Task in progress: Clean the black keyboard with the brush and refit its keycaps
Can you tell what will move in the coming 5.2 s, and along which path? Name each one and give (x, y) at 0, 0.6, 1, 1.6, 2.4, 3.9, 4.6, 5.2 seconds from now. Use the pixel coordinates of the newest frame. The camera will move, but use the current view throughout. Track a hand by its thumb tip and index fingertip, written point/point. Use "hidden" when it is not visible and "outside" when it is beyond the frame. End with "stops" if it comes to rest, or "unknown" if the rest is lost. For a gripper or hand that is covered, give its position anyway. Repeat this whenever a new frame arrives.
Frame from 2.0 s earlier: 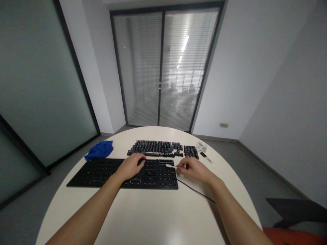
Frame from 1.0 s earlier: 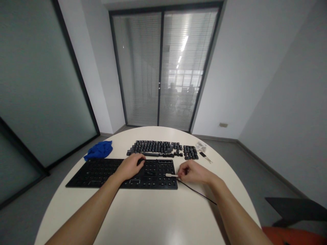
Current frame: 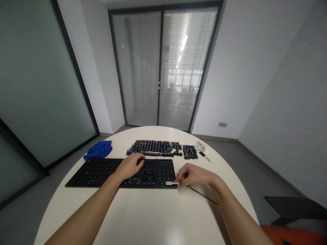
small white cleaning brush: (172, 183) (176, 182) (177, 179) (176, 170) (176, 166) (171, 164) (173, 164) (168, 169)
right hand: (184, 185)/(176, 185) (189, 184)/(180, 185) (188, 180)/(181, 182) (185, 173)/(178, 173) (183, 169)/(177, 167) (178, 167)/(173, 165) (180, 168)/(174, 165) (176, 172)/(170, 172)

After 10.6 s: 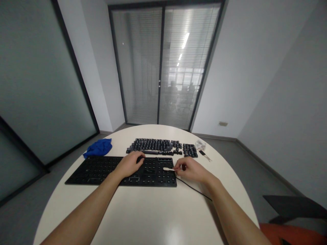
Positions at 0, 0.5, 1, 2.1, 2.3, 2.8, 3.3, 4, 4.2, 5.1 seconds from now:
small white cleaning brush: (169, 169) (171, 163) (171, 167) (173, 173) (173, 171) (174, 173) (174, 171) (177, 177) stops
right hand: (178, 172)/(175, 173) (179, 167)/(175, 167) (179, 170)/(176, 171) (182, 175)/(179, 176) (183, 173)/(179, 174) (183, 175)/(180, 176) (183, 173)/(180, 174) (186, 179)/(184, 180) stops

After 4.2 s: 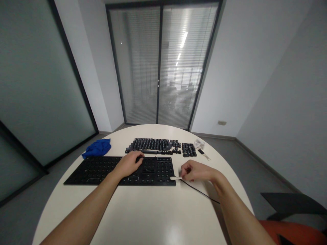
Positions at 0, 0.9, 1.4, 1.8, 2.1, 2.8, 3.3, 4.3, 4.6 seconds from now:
small white cleaning brush: (176, 178) (176, 177) (175, 172) (175, 167) (174, 166) (172, 167) stops
right hand: (186, 180)/(184, 181) (186, 179)/(183, 179) (184, 175)/(182, 175) (184, 171)/(181, 171) (181, 169)/(177, 169) (180, 171)/(174, 170) (179, 171)/(173, 171) (178, 172)/(174, 173) (178, 172)/(172, 170)

